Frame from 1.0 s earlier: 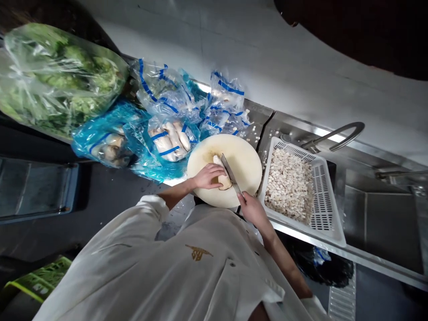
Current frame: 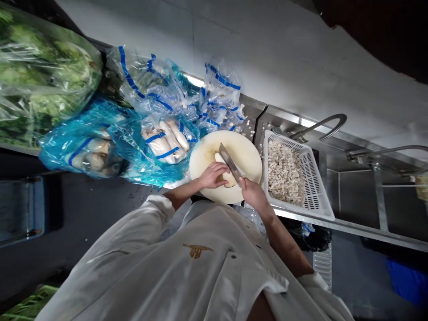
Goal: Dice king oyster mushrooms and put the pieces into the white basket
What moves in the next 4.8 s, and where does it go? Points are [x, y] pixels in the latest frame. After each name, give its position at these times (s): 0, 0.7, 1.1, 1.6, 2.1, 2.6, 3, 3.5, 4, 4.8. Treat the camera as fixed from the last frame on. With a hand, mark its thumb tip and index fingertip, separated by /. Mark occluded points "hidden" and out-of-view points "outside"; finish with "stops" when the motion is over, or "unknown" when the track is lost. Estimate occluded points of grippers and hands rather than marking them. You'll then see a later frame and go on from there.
steel cleaver: [231, 165] [227, 165] [230, 170] [226, 166] [226, 165] [224, 162] [221, 159] [228, 168] [226, 167] [228, 161]
king oyster mushroom: [226, 173] [224, 173] [223, 172] [223, 173] [224, 172] [224, 169] [222, 168] stops
left hand: [227, 183]/[229, 172] [226, 183]/[228, 173] [225, 182]/[228, 173] [225, 181]/[227, 173] [224, 181]/[225, 174] [223, 177]/[224, 170] [224, 179]/[226, 172] [224, 178]/[225, 172] [223, 178]/[223, 171] [224, 171]/[221, 167]
right hand: [238, 180]/[239, 183] [234, 181]/[235, 184] [242, 188]/[242, 192] [234, 182]/[235, 185] [235, 184]/[235, 188] [233, 180]/[234, 184] [230, 175]/[230, 178] [240, 187]/[239, 189] [238, 185]/[238, 190] [236, 179]/[235, 183]

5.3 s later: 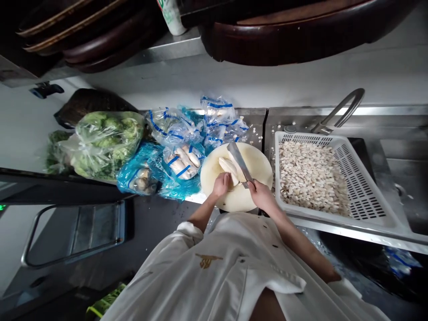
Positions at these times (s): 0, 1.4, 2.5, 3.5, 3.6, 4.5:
steel cleaver: [239, 161] [262, 176] [240, 168] [233, 166] [235, 164] [236, 177]
king oyster mushroom: [229, 169] [231, 178] [231, 179] [227, 180] stops
left hand: [227, 174]/[229, 180] [224, 186]/[230, 175] [236, 185]/[241, 179] [231, 185]/[236, 179] [226, 187]/[235, 177] [217, 186]/[224, 174]
right hand: [249, 183]/[248, 187] [266, 196]/[266, 198] [248, 185]/[249, 186] [241, 179]/[243, 183] [243, 177]/[244, 181] [246, 191]/[246, 194]

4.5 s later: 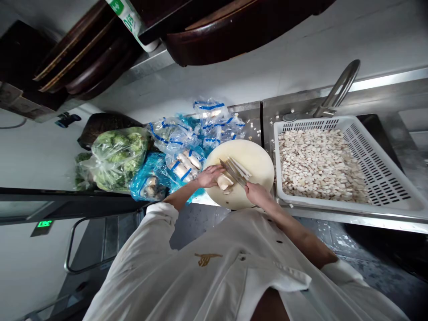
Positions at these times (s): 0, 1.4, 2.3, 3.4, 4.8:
steel cleaver: [235, 174] [218, 170] [218, 170] [219, 170] [267, 155]
king oyster mushroom: [227, 178] [225, 173] [223, 170] [225, 167] [233, 173]
left hand: [219, 185]/[224, 173] [223, 184]/[225, 177] [216, 179]/[218, 176] [212, 177]/[214, 174] [245, 155]/[242, 160]
right hand: [246, 187]/[247, 190] [229, 180]/[234, 183] [228, 179]/[234, 183] [231, 179]/[237, 183] [270, 172]/[274, 179]

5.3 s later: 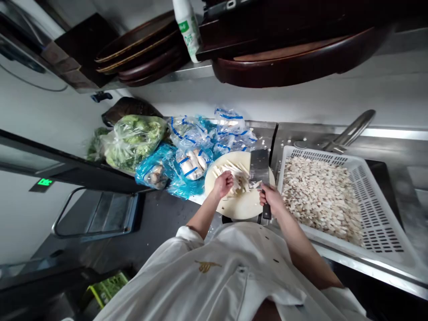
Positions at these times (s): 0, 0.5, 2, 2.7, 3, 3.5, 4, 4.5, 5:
steel cleaver: [259, 169] [239, 183] [270, 172] [251, 168] [248, 165] [240, 166] [238, 166] [233, 168] [231, 168]
right hand: [259, 181]/[259, 188] [241, 201]/[240, 202] [275, 186]/[272, 190] [259, 182]/[260, 185] [254, 178]/[256, 182] [248, 178]/[251, 182] [243, 179]/[247, 183] [239, 181]/[243, 185] [234, 182]/[239, 186]

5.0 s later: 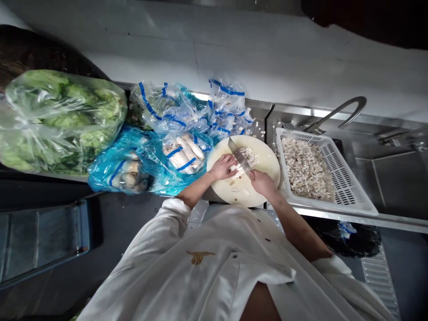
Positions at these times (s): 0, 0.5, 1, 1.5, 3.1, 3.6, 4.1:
steel cleaver: [239, 157] [234, 159] [232, 161] [230, 162] hidden [256, 159] [242, 168]
left hand: [237, 172]/[237, 165] [233, 173]/[234, 167] [230, 174]/[232, 169] [226, 174]/[229, 170] [248, 189]/[248, 186] [243, 190]/[245, 189] [237, 191]/[238, 190]
right hand: [248, 172]/[249, 175] [245, 174]/[247, 177] [242, 177]/[244, 180] [239, 178]/[242, 181] unknown

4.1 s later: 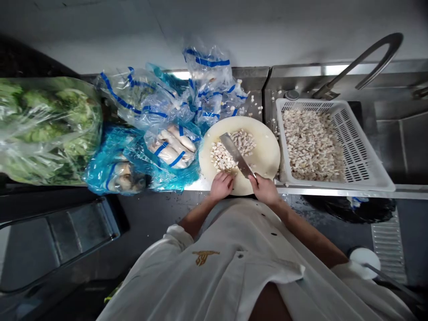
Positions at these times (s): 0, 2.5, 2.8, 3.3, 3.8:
steel cleaver: [236, 155] [273, 182] [340, 170] [297, 154] [268, 144]
king oyster mushroom: [231, 150] [232, 156] [291, 131] [230, 150] [230, 150]
left hand: [233, 180]/[235, 179] [267, 159]/[267, 152] [330, 136]/[331, 130] [352, 171]/[352, 169] [229, 167]/[220, 149]
right hand: [249, 176]/[251, 180] [280, 196]/[281, 195] [337, 185]/[338, 188] unknown

